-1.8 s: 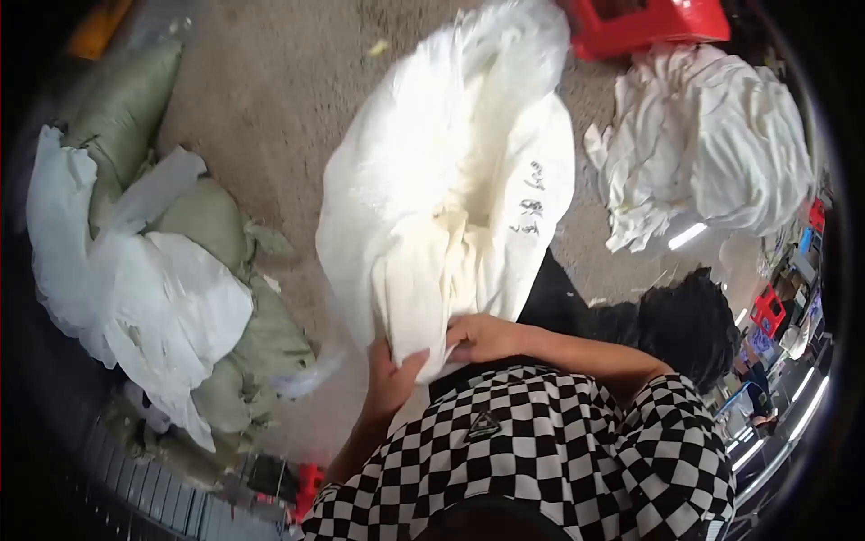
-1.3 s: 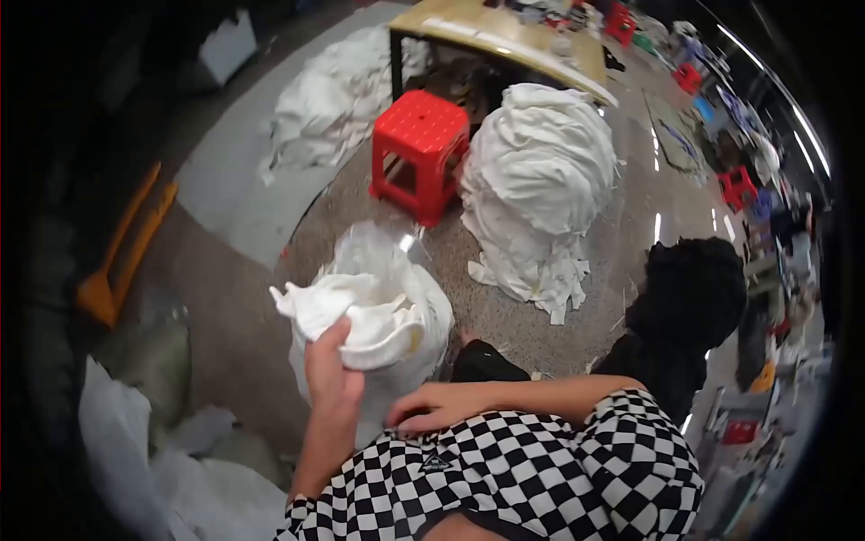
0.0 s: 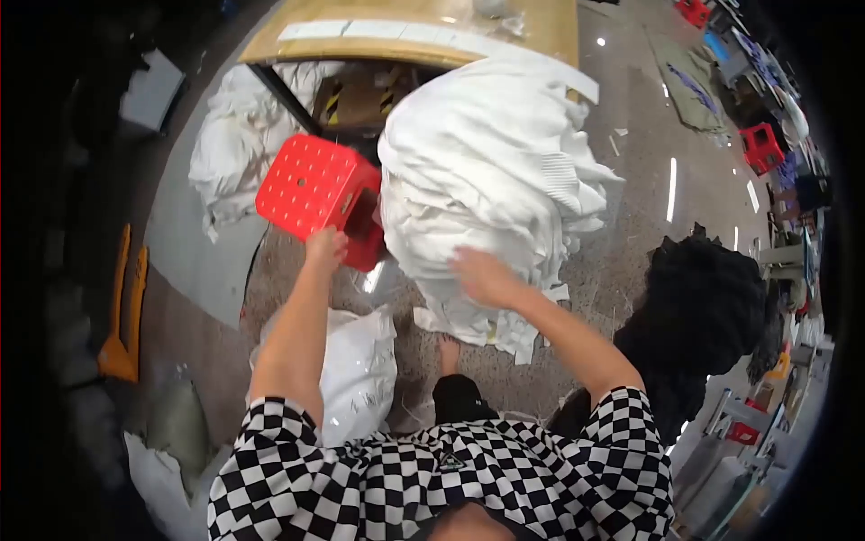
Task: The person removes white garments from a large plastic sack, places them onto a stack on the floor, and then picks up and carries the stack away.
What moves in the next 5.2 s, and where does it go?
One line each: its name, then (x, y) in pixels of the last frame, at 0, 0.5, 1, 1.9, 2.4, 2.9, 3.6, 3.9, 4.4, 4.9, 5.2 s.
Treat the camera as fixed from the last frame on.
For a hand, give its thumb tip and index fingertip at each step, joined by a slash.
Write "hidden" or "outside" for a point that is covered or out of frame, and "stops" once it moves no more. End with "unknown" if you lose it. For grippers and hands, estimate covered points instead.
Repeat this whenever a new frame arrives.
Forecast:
large white plastic sack: (345, 368) (321, 380) (344, 400) (340, 407) stops
bunch of white ribbed garments: hidden hidden hidden hidden (294, 414) (292, 406) (295, 404) (286, 405) (293, 406) (279, 413) (267, 422)
left hand: (333, 229)/(332, 229) (322, 395)/(313, 387) (336, 429)/(328, 418) unknown
right hand: (464, 284)/(453, 258) (385, 283)/(381, 269) (299, 406)/(292, 399) unknown

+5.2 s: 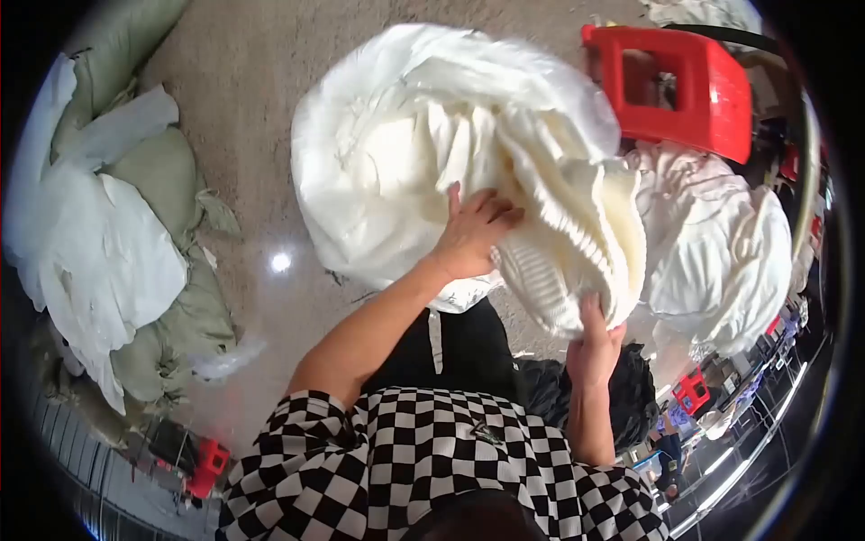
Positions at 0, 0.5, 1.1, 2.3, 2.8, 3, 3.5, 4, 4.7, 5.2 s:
large white plastic sack: (426, 156) (426, 156) (426, 156) (458, 168) (404, 212) (394, 209) (411, 197) stops
bunch of white ribbed garments: (561, 216) (651, 333) (729, 394) (742, 256) stops
bunch of white ribbed garments: hidden hidden hidden hidden (381, 216) (381, 216) (380, 162) (390, 170) (398, 173) (395, 178)
left hand: (508, 253)/(525, 223) (623, 451)/(647, 439) (756, 455)/(759, 447) (472, 209)/(469, 195) (341, 225)/(339, 217) (313, 168)/(317, 162) (386, 207)/(383, 205) (396, 214)/(395, 208) (393, 215)/(393, 212) (399, 199)/(390, 188)
right hand: (587, 301)/(594, 280) (694, 517)/(706, 498) unknown

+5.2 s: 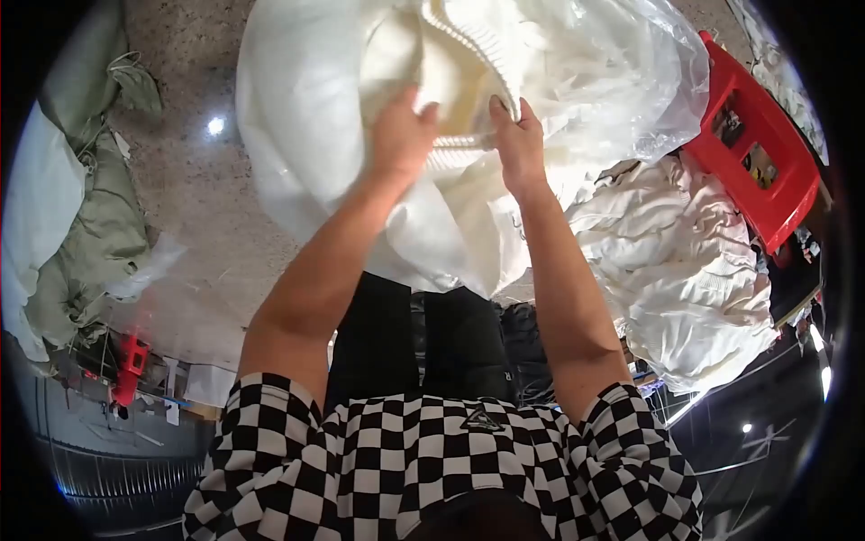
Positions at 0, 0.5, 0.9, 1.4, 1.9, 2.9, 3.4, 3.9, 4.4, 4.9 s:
large white plastic sack: (446, 122) (446, 122) (446, 122) (446, 122) (446, 122) (446, 122) (446, 122) (569, 127) (447, 117) (432, 116)
bunch of white ribbed garments: (453, 81) (454, 81) (474, 92) (514, 112) (641, 382) (688, 477) (725, 340) (715, 321) stops
left hand: (438, 114)/(426, 90) (462, 132)/(464, 112) (466, 80)/(458, 71) (554, 261)/(558, 228) (587, 519)/(615, 520) (692, 510)/(694, 507) (753, 321)/(765, 303) (651, 260)/(663, 236) (309, 169)/(292, 128) (479, 152)/(478, 133)
right hand: (494, 99)/(489, 102) (501, 99)/(502, 98) (519, 113)/(516, 108) (574, 223)/(587, 206) (664, 489)/(674, 469) (719, 501)/(721, 496) (740, 361)/(744, 361) (722, 366)/(730, 354) (389, 254)/(399, 216) (426, 218)/(428, 187)

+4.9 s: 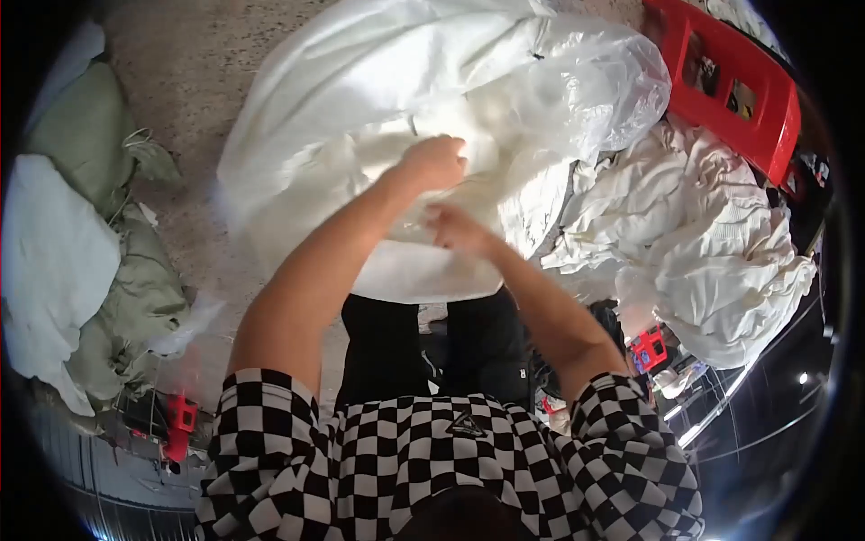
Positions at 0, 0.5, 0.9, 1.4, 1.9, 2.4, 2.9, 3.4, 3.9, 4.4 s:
large white plastic sack: (419, 142) (443, 120) (434, 131) (439, 125) stops
bunch of white ribbed garments: (399, 149) (399, 149) (399, 149) (399, 102) (385, 118) (390, 111) (376, 109) (381, 119) (375, 117) (373, 119)
left hand: (461, 162)/(458, 146) (508, 65)/(509, 37) (470, 155)/(470, 146) (469, 124)/(458, 118) (454, 154)/(442, 147) (474, 150)/(449, 149) (468, 139)/(452, 129) (457, 155)/(446, 145) stops
right hand: (432, 232)/(430, 205) (534, 106)/(540, 107) (496, 190)/(495, 187) (476, 172)/(479, 163) (471, 189)/(468, 177) (475, 168)/(476, 160) (492, 155)/(491, 153) (476, 171)/(475, 164) (463, 169)/(456, 162) (464, 173)/(466, 161)

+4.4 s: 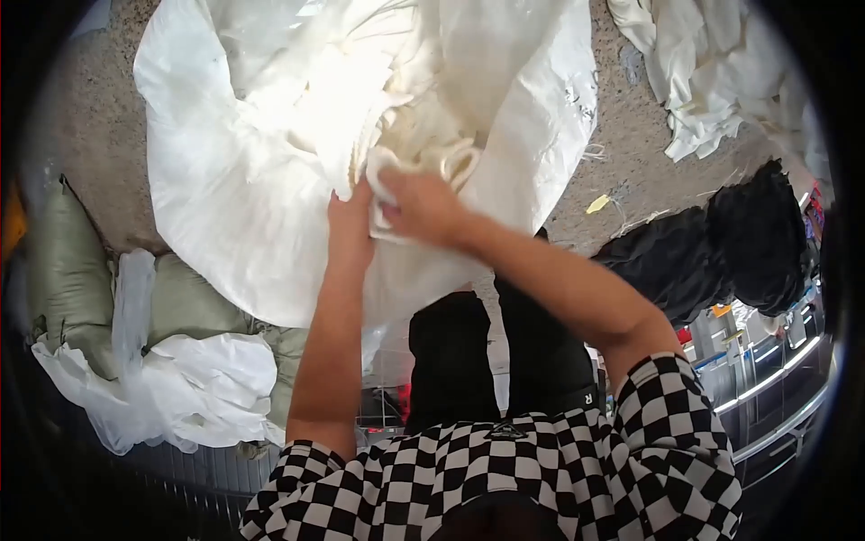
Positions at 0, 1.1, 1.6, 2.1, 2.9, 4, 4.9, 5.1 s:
bunch of white ribbed garments: (372, 128) (308, 204) (318, 443) hidden hidden hidden hidden hidden
left hand: (372, 182)/(365, 168) (328, 313)/(340, 298) (327, 533)/(309, 497) unknown
right hand: (393, 200)/(393, 178) (353, 352)/(344, 327) outside outside unknown

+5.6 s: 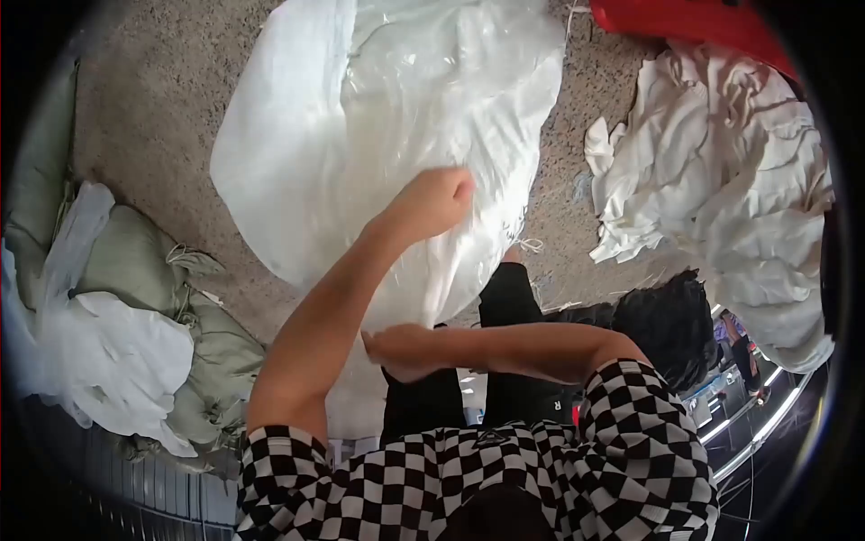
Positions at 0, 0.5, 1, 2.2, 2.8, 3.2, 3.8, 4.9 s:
large white plastic sack: (392, 149) (378, 171) (392, 174) hidden (378, 114) (385, 104) (400, 105) (365, 109)
left hand: (451, 192)/(457, 182) (295, 196)/(280, 189) (332, 210)/(320, 187) unknown
right hand: (392, 359)/(373, 338) (477, 251)/(481, 226) (464, 207)/(459, 199) unknown

